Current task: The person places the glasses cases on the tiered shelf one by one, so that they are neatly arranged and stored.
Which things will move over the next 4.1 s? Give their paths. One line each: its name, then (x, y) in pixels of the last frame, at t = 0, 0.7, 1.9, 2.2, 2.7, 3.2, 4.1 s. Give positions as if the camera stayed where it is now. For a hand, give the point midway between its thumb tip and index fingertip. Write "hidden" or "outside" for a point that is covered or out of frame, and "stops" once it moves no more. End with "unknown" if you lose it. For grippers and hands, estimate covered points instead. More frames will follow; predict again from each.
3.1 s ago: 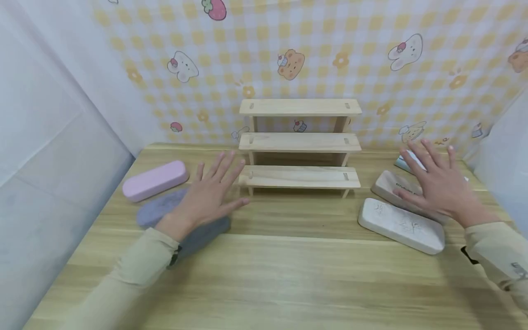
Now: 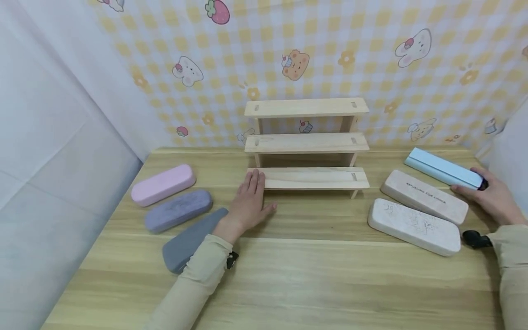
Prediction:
light blue glasses case: (444, 170) (443, 171) (446, 130) (425, 119) (376, 100) (315, 95) (277, 97)
right hand: (461, 180) (461, 179) (473, 135) (456, 122) (406, 105) (348, 94) (300, 93)

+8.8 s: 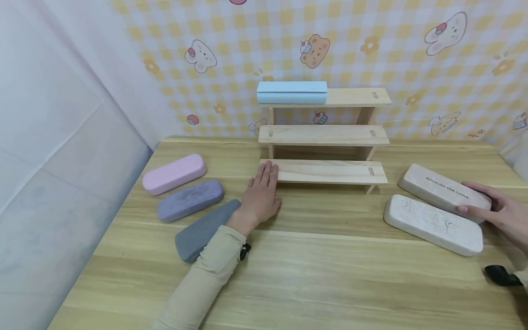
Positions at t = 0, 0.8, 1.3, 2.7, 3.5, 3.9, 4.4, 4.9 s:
beige glasses case with printed text: (445, 192) (444, 189) (444, 188) (444, 189) (448, 187) (451, 179) (453, 165) (457, 151)
right hand: (463, 192) (463, 191) (460, 191) (461, 191) (466, 189) (469, 182) (469, 169) (473, 154)

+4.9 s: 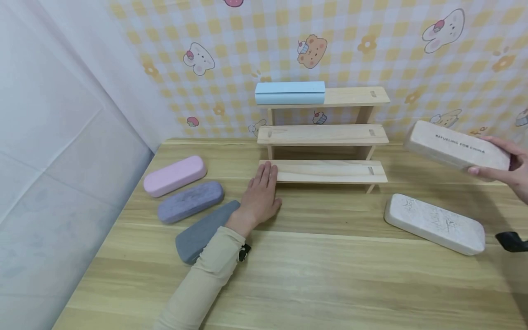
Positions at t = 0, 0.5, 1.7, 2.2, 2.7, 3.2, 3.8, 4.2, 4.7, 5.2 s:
beige glasses case with printed text: (457, 149) (457, 132) (431, 103) (409, 89) (384, 85) (373, 87) (367, 90) stops
right hand: (474, 152) (472, 135) (448, 104) (425, 87) (400, 83) (387, 82) (380, 83) (378, 81) stops

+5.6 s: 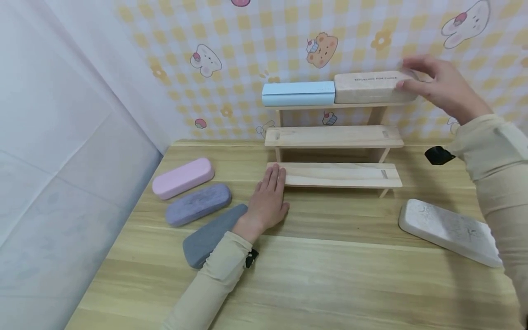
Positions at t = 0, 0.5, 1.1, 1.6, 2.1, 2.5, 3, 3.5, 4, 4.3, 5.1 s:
white glasses case with sketch pattern: (453, 233) (453, 233) (453, 233) (453, 233) (453, 233) (455, 231) (454, 229) (453, 228) (453, 227) (456, 223) (467, 203)
right hand: (402, 70) (466, 100) (508, 169) (507, 201) (487, 223) (478, 226) (467, 231) (466, 232) (467, 232) (469, 227) (478, 206)

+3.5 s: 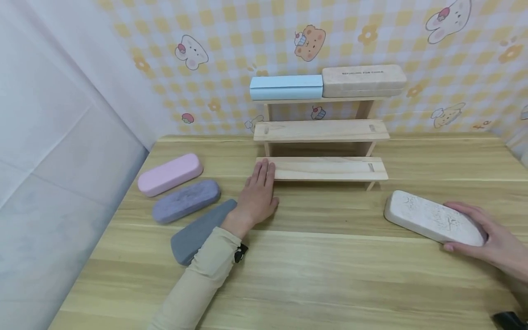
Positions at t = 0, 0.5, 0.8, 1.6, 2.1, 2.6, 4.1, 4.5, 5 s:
white glasses case with sketch pattern: (436, 219) (435, 218) (438, 214) (448, 195) (439, 179) (400, 160) (319, 138) (303, 130) (292, 125)
right hand: (448, 223) (448, 222) (450, 218) (459, 197) (450, 180) (410, 159) (326, 134) (310, 126) (298, 122)

